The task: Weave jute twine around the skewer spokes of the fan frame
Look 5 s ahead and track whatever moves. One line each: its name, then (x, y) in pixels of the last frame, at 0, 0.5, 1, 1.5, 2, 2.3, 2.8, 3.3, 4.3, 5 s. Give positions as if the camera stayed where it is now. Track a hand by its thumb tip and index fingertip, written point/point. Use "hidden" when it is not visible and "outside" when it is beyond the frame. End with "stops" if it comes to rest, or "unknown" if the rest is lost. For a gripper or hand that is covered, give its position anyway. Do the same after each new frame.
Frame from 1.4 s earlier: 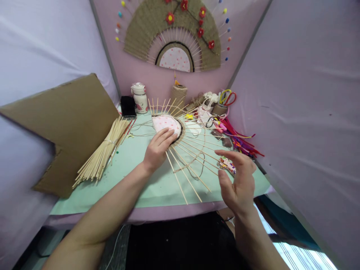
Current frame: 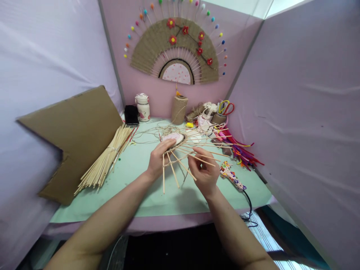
fan frame with skewer spokes: (178, 140) (179, 140) (179, 139) (179, 140) (179, 139) (179, 139) (176, 136) (177, 135) (165, 136) (161, 131)
colorful patterned hot glue gun: (231, 175) (231, 175) (231, 175) (231, 175) (231, 175) (231, 175) (231, 175) (230, 173) (222, 152) (181, 137)
left hand: (175, 150)/(177, 142) (175, 151)/(178, 143) (175, 151)/(178, 142) (175, 151)/(178, 142) (175, 151)/(179, 143) (174, 151)/(178, 142) (170, 148)/(175, 140) (171, 151)/(176, 142) (165, 142)/(163, 135) (163, 140)/(159, 133)
right hand: (190, 157)/(193, 150) (196, 158)/(194, 156) (196, 159)/(195, 158) (197, 159)/(195, 155) (198, 159)/(194, 157) (198, 160)/(194, 156) (202, 170)/(202, 162) (229, 175)/(237, 170) (214, 160)/(202, 155) (177, 145)/(170, 149)

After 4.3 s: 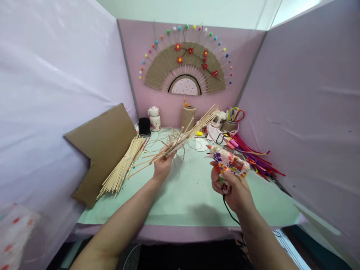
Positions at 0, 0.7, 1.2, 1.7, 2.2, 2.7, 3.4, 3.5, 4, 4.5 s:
fan frame with skewer spokes: (174, 145) (171, 141) (171, 142) (171, 142) (170, 142) (171, 143) (178, 142) (179, 142) (186, 145) (187, 146)
colorful patterned hot glue gun: (228, 161) (188, 147) (187, 147) (186, 148) (186, 147) (187, 147) (235, 178) (234, 180) (244, 183) (244, 183)
left hand: (175, 151)/(173, 144) (173, 149)/(169, 142) (173, 149)/(170, 142) (174, 149)/(170, 142) (173, 149)/(170, 142) (174, 149)/(170, 143) (175, 152)/(173, 143) (176, 153)/(174, 144) (180, 159)/(183, 150) (180, 160)/(185, 152)
right hand: (222, 169)/(211, 164) (185, 154)/(180, 157) (185, 154)/(181, 161) (184, 155)/(179, 158) (185, 154)/(180, 157) (185, 153)/(180, 158) (237, 182)/(238, 177) (240, 184)/(240, 177) (195, 167)/(192, 172) (209, 163)/(212, 171)

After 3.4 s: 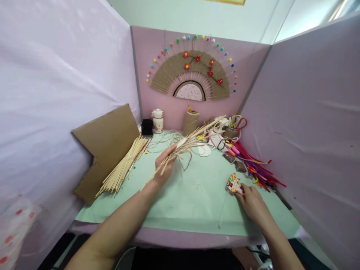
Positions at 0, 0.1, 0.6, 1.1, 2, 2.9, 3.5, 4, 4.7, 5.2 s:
fan frame with skewer spokes: (181, 145) (182, 145) (189, 148) (190, 150) (191, 151) (163, 140) (147, 104) (145, 100) (173, 135) (172, 142)
colorful patterned hot glue gun: (236, 185) (235, 187) (243, 191) stops
loose jute twine: (162, 141) (162, 141) (164, 143) (164, 144) (166, 145) (189, 148) (180, 143) (191, 148) (215, 159) (213, 158)
left hand: (178, 154)/(176, 146) (179, 156)/(177, 147) (182, 161)/(186, 153) (183, 163)/(188, 155) (184, 165)/(191, 158) (167, 145)/(165, 136) (149, 114)/(141, 104) (147, 110)/(137, 101) (168, 148)/(171, 139) (166, 153)/(170, 147)
right hand: (238, 190)/(238, 184) (240, 192)/(241, 185) (197, 171)/(194, 176) (212, 168)/(214, 177) (217, 176)/(213, 172) (200, 172)/(199, 168) (193, 138)/(193, 139) unknown

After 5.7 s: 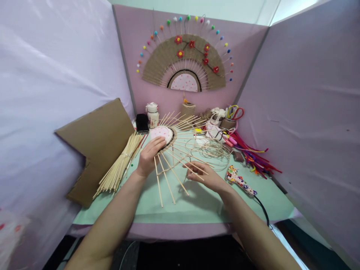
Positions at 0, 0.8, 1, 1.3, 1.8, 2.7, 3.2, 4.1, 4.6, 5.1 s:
fan frame with skewer spokes: (168, 137) (168, 138) (169, 139) (170, 139) (173, 140) (159, 135) (144, 138) (149, 138) (157, 136) (162, 137)
left hand: (161, 151)/(167, 142) (162, 151)/(167, 143) (163, 151)/(168, 144) (163, 152)/(169, 144) (166, 153)/(171, 145) (156, 143)/(152, 136) (153, 142)/(150, 135) (156, 143)/(152, 135) (156, 147)/(155, 137) (160, 150)/(161, 139)
right hand: (186, 176)/(182, 166) (216, 171)/(216, 164) (220, 166)/(226, 160) (222, 160)/(229, 156) (194, 151)/(201, 152) (166, 145)/(163, 144) (148, 132)/(142, 126) (154, 133)/(148, 128) (165, 149)/(161, 147) (176, 154)/(175, 150)

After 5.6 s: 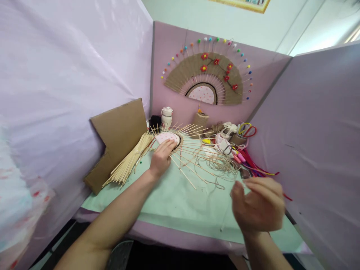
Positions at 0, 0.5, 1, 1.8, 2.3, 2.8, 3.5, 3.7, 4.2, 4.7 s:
fan frame with skewer spokes: (175, 141) (179, 143) (179, 145) (179, 141) (188, 144) stops
loose jute twine: (214, 161) (205, 163) (198, 165) (213, 163) (218, 165) (222, 164) stops
left hand: (170, 150)/(179, 143) (174, 152)/(182, 146) (175, 153)/(183, 148) (174, 151)/(181, 144) (179, 156)/(186, 149) stops
right hand: (234, 181)/(244, 186) (207, 169)/(207, 167) (201, 164)/(204, 170) (217, 173)/(224, 159) (227, 168)/(227, 165) (208, 164)/(207, 157) (216, 165)/(214, 161) (221, 173)/(221, 172) (213, 170)/(215, 163) (211, 161)/(209, 167)

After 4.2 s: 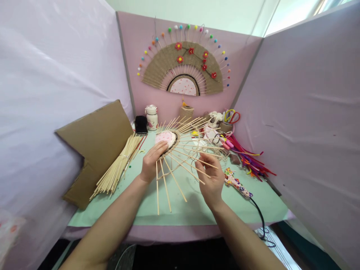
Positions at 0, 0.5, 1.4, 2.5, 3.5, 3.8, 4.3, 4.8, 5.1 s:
fan frame with skewer spokes: (172, 141) (171, 141) (170, 140) (156, 131) (155, 129) (159, 134) (150, 137) stops
colorful patterned hot glue gun: (236, 183) (236, 183) (236, 183) (241, 167) (244, 179) (239, 178) stops
left hand: (165, 155)/(169, 146) (164, 154)/(169, 146) (165, 153)/(165, 144) (154, 143)/(149, 137) (151, 141)/(145, 139) (155, 143)/(149, 139) (154, 143)/(151, 137) stops
right hand: (197, 163)/(199, 156) (193, 155)/(194, 161) (195, 157)/(188, 159) (239, 173)/(239, 169) (241, 182)/(243, 178) (234, 173)/(237, 165) (146, 119)/(139, 118) (150, 121)/(142, 118) (146, 119)/(149, 124)

